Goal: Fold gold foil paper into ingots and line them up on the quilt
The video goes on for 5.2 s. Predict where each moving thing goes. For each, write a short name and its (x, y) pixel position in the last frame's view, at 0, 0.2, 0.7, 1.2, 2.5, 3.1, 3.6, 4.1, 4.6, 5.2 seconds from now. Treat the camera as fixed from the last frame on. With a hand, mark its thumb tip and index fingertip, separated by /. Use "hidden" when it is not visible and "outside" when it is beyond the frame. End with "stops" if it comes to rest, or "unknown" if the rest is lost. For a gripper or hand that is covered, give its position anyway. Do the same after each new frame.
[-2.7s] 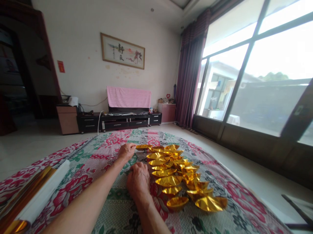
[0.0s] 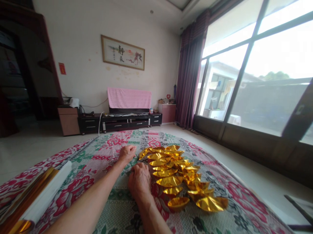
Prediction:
folded gold foil ingot: (144, 153) (144, 153) (145, 151) (145, 149) (146, 149) (146, 153) (146, 148) (147, 147) (146, 149) (146, 150)
left hand: (136, 148)/(138, 150) (138, 155)/(138, 153) (138, 153)/(140, 153) (138, 151)/(140, 151) (138, 147)/(140, 148) (142, 149)/(140, 150) (139, 152)/(140, 153) (139, 150)/(142, 151) stops

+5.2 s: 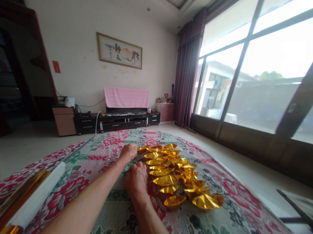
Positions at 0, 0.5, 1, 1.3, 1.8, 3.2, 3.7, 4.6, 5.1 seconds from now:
gold foil sheet with white back: hidden hidden hidden hidden hidden hidden (46, 183) (103, 178) (103, 179)
left hand: (135, 147)/(136, 152) (135, 147)/(136, 151) (125, 150)/(126, 154) (119, 167)/(123, 168) (86, 173)/(92, 168) (40, 185)/(48, 177) (50, 183)/(53, 181) (95, 196)/(106, 194) (93, 193)/(100, 189)
right hand: (133, 173)/(129, 173) (133, 172)/(130, 173) (133, 173)/(129, 173) (133, 172)/(129, 173) (110, 184)/(105, 183) (104, 192)/(96, 195) (103, 193)/(96, 195) (124, 178)/(119, 165) (118, 182)/(112, 183)

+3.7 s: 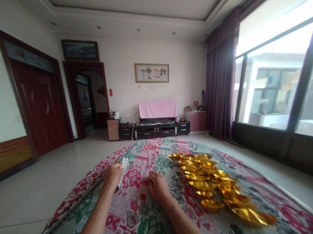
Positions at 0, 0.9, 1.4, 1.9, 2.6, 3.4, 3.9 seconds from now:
gold foil sheet with white back: (120, 168) (150, 173) (151, 173) (147, 180) (148, 178) (153, 168) (155, 177)
left hand: (123, 168)/(123, 168) (146, 183)/(153, 184) (146, 181)/(149, 179) (145, 173)/(144, 167) (145, 170)/(145, 173) (147, 164)/(146, 165) (149, 177)/(153, 173)
right hand: (151, 183)/(147, 183) (164, 176)/(159, 166) (161, 177)/(156, 177) (163, 171)/(158, 171) (156, 168)/(157, 154) (159, 169)/(156, 168) (161, 173)/(161, 172)

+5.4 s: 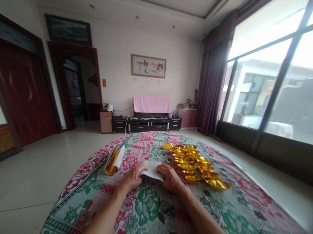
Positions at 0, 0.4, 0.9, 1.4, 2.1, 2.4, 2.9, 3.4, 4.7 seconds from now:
gold foil sheet with white back: (152, 170) (152, 167) (151, 166) (152, 167) (151, 168) (150, 163) (150, 161) (151, 159) (152, 160)
left hand: (140, 176)/(149, 170) (145, 169)/(145, 172) (144, 162)/(144, 165) (145, 164)/(146, 160) (144, 165)/(145, 156) (145, 160)/(142, 152) (146, 155)/(147, 155) stops
right hand: (162, 179)/(156, 173) (161, 171)/(161, 175) (160, 164)/(160, 163) (159, 165)/(159, 162) (159, 163)/(156, 162) (160, 159)/(158, 158) (159, 157)/(159, 154) (160, 154)/(156, 153) (162, 154)/(159, 155)

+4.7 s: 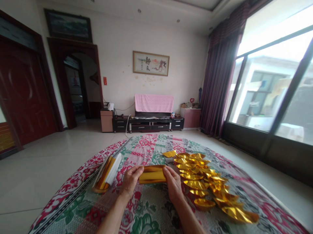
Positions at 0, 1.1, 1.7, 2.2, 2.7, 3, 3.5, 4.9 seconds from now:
gold foil sheet with white back: (152, 174) (153, 175) (153, 174) (152, 175) (152, 175) (153, 176) (154, 180) (153, 183)
left hand: (143, 169)/(144, 166) (145, 169)/(145, 168) (145, 168)/(145, 169) (144, 168)/(144, 169) (144, 168)/(144, 170) (143, 169)/(144, 171) (143, 172)/(143, 175) (143, 174)/(144, 171)
right hand: (164, 168)/(161, 167) (165, 168)/(163, 166) (164, 168)/(162, 167) (165, 169)/(162, 167) (165, 169)/(163, 168) (166, 171)/(164, 168) (167, 175)/(164, 169) (165, 177)/(162, 174)

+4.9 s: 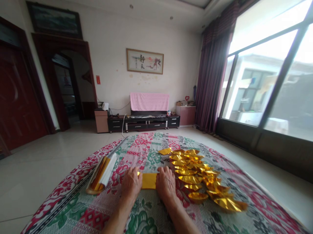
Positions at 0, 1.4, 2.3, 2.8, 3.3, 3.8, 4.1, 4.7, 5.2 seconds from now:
left hand: (139, 173)/(140, 170) (146, 180)/(141, 178) (139, 185)/(140, 178) (134, 186)/(139, 179) (132, 186)/(138, 181) (145, 180)/(140, 180) (150, 184)/(141, 177) (133, 184)/(138, 171) (136, 180)/(141, 165)
right hand: (161, 174)/(158, 172) (152, 183)/(156, 180) (159, 184)/(155, 179) (161, 185)/(155, 182) (158, 184)/(156, 183) (159, 185)/(156, 183) (158, 185)/(157, 183) (160, 187)/(157, 175) (159, 187)/(155, 174)

